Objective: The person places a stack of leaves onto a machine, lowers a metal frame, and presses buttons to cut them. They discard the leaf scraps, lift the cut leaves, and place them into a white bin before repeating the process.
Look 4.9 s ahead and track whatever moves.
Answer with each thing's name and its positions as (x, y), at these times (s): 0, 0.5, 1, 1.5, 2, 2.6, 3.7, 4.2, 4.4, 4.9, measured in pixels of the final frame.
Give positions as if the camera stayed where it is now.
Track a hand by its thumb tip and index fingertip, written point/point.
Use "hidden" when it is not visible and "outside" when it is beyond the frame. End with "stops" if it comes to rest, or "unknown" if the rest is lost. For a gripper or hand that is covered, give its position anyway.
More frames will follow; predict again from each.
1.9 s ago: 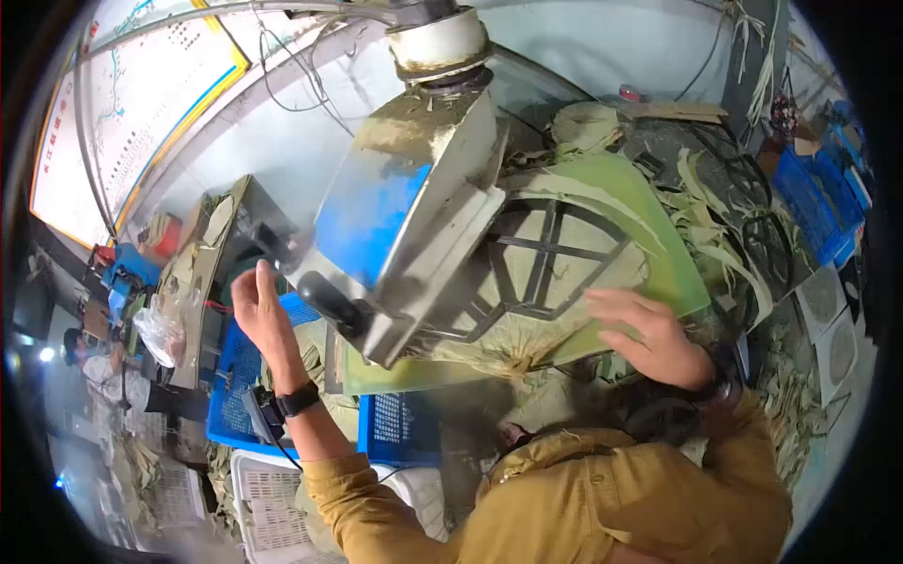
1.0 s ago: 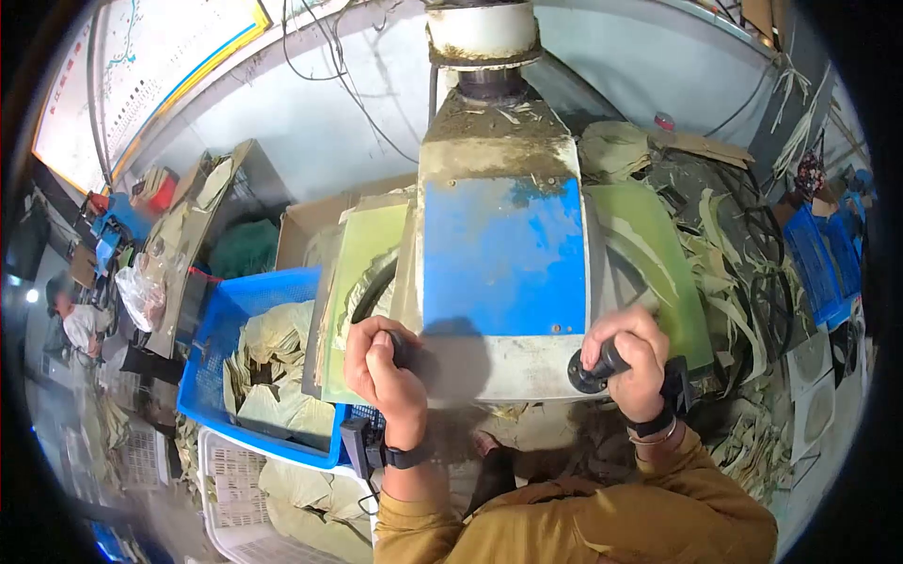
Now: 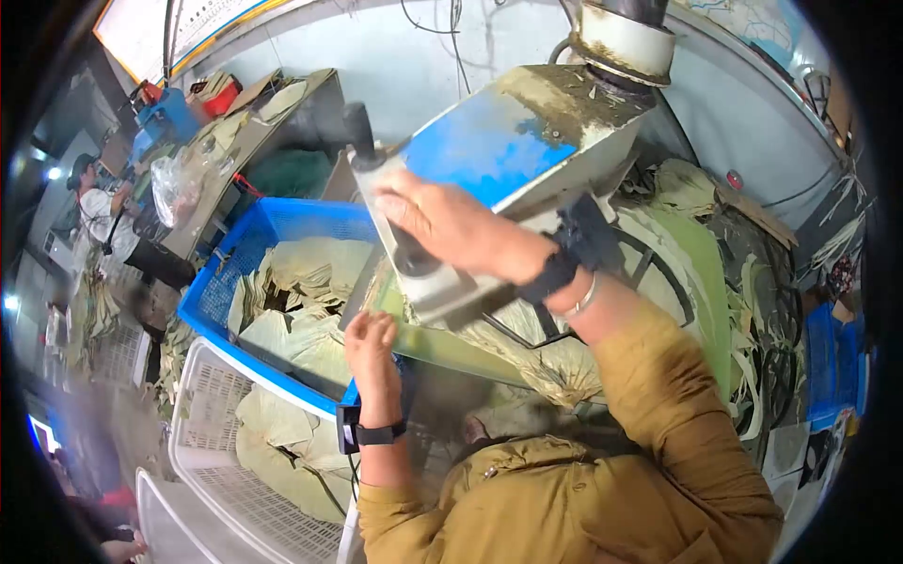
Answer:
blue and white swing-arm press head: (494, 162) (503, 123) stops
black fan-shaped metal cutting frame: (621, 282) (621, 282) (621, 282) (621, 282) (621, 282) (646, 290) (688, 276) (695, 262) (727, 264) (690, 259)
stack of dried lotus leaves: (593, 317) (549, 289) (621, 300) (621, 300) (621, 300) (586, 289) (570, 336) (588, 336) (624, 322) (604, 354)
bunch of leaf scraps: hidden (544, 363) (597, 229) (813, 449) hidden hidden hidden hidden hidden hidden
left hand: (375, 318)/(367, 311) (433, 260)/(418, 262) (572, 308)/(602, 274) (589, 355)/(587, 339) unknown
right hand: (384, 208)/(385, 195) (541, 307)/(535, 288) (533, 354)/(554, 254) unknown

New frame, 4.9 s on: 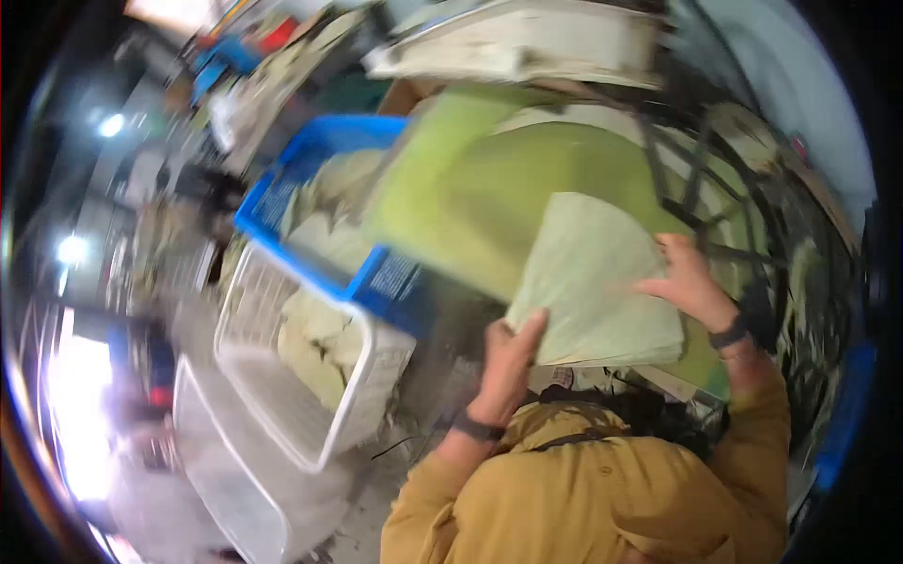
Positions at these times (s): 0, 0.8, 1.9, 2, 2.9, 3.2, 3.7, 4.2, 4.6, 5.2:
stack of dried lotus leaves: (595, 289) (307, 435) (216, 425) (236, 419) (252, 466) (252, 466) hidden hidden hidden hidden
left hand: (546, 316)/(536, 309) (278, 486)/(277, 477) (212, 439)/(213, 440) (228, 430)/(230, 436) outside outside outside outside outside unknown
right hand: (642, 287)/(655, 239) (273, 455)/(268, 421) (240, 413)/(246, 410) (244, 410)/(250, 407) (278, 509)/(280, 509) outside outside outside outside outside

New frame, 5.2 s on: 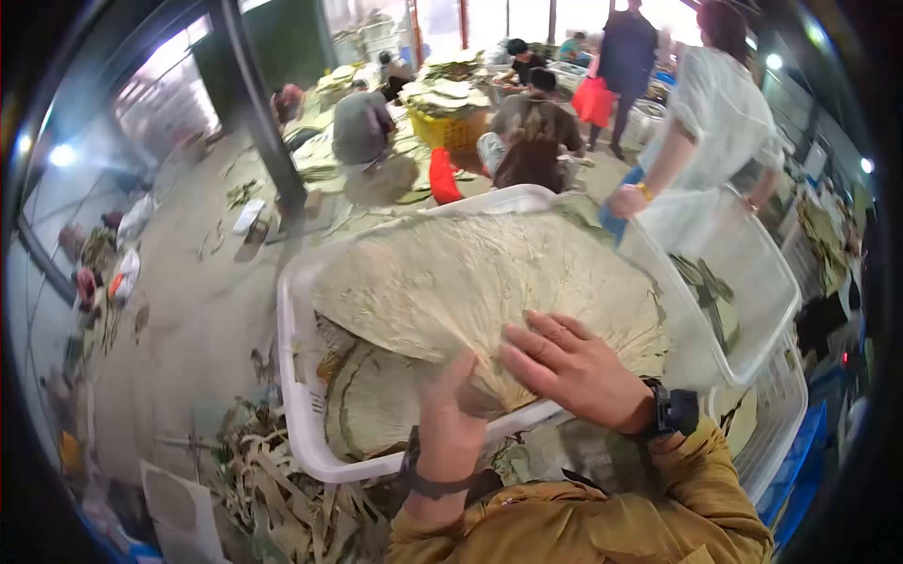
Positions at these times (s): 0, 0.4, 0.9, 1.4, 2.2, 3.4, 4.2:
stack of dried lotus leaves: (487, 296) (765, 352) (843, 416) hidden hidden hidden hidden
left hand: (449, 350)/(464, 326) (759, 438)/(763, 412) (793, 485)/(805, 466) unknown
right hand: (545, 383)/(511, 354) (775, 452)/(775, 437) unknown

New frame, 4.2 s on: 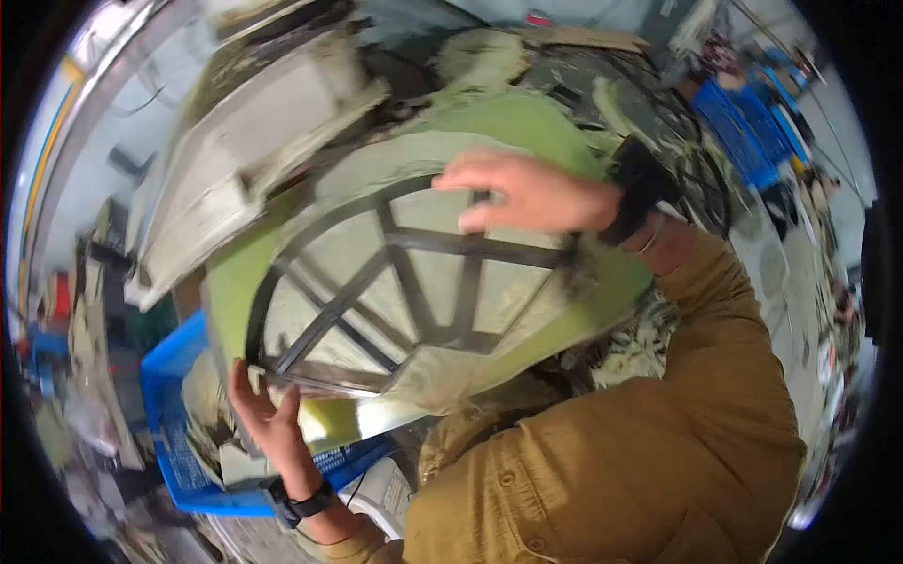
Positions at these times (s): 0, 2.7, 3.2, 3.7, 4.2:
blue and white swing-arm press head: (247, 158) hidden hidden (402, 235) (288, 246)
black fan-shaped metal cutting frame: (409, 282) (546, 235) stops

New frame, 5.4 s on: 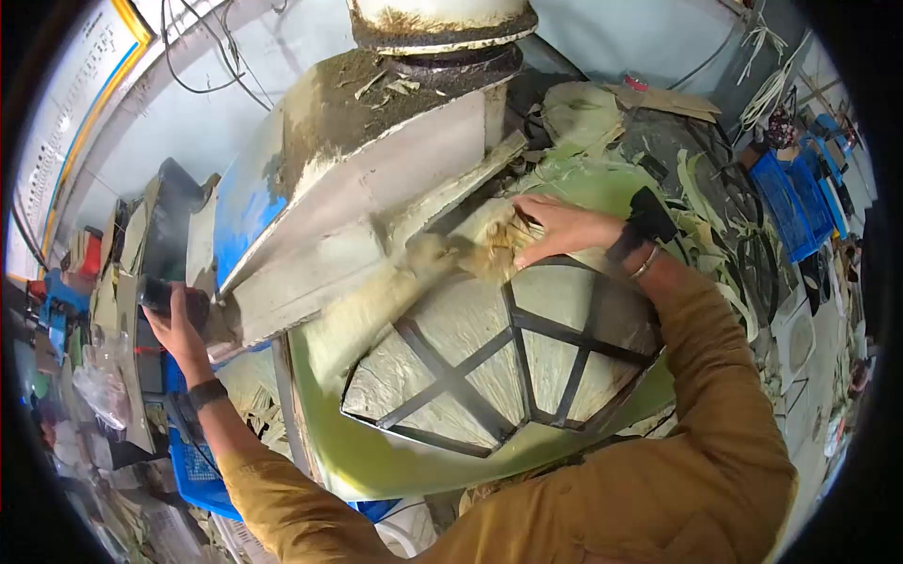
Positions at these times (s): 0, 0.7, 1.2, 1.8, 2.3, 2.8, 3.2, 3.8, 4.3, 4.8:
black fan-shaped metal cutting frame: (501, 352) (501, 352) (501, 352) (507, 339) (531, 389) (592, 313) (610, 221) (634, 228) (630, 241) (630, 241)
stack of dried lotus leaves: (494, 352) (494, 352) (494, 352) (510, 347) (532, 412) (606, 417) (526, 404) (593, 383) (583, 395) (509, 549)
bunch of leaf scraps: (473, 251) (712, 231) hidden hidden hidden hidden hidden hidden hidden hidden
left hand: (175, 288)/(164, 284) (161, 335)/(150, 328) (496, 460)/(469, 450) (488, 460)/(488, 451) (497, 520)/(495, 507) (555, 465)/(565, 452) (443, 487)/(462, 490) (619, 453)/(614, 442) (576, 465)/(557, 452) outside
right hand: (522, 261)/(516, 207) (771, 275)/(777, 241) (794, 481)/(805, 478) (607, 365)/(616, 340) (632, 411)/(629, 390) (708, 352)/(708, 347) (691, 265)/(700, 264) (695, 290)/(676, 282) (625, 376)/(612, 334) outside/(503, 554)

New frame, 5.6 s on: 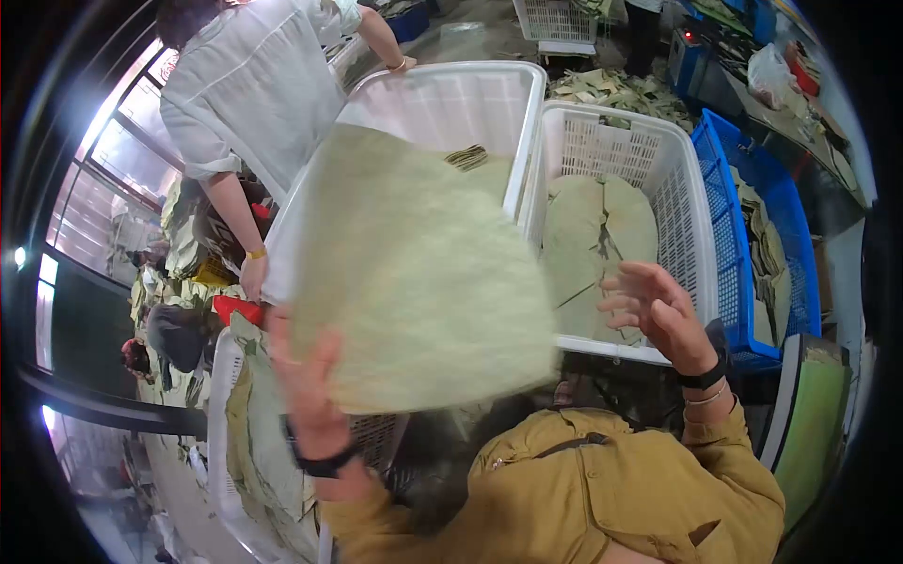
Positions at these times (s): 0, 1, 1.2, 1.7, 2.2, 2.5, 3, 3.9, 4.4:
stack of dried lotus leaves: (416, 282) (469, 293) (469, 289) (444, 283) (444, 283) hidden hidden hidden hidden
stack of dried lotus leaves: (275, 444) (275, 444) (275, 444) (275, 444) (275, 444) (269, 450) (276, 452) (252, 470) (241, 466)
left hand: (337, 335)/(309, 298) (453, 261)/(447, 247) (450, 248)/(440, 233) (286, 258)/(282, 250) (290, 521)/(300, 514) (298, 500)/(313, 493) (305, 489)/(310, 480) (242, 508)/(262, 488) (252, 530)/(254, 520)
right hand: (656, 304)/(625, 266) (582, 293)/(583, 294) (572, 290)/(571, 290) (531, 343)/(528, 341) (345, 453)/(327, 453) (309, 444)/(298, 445) (313, 483)/(308, 479) (278, 479)/(261, 480) (289, 547)/(284, 524)

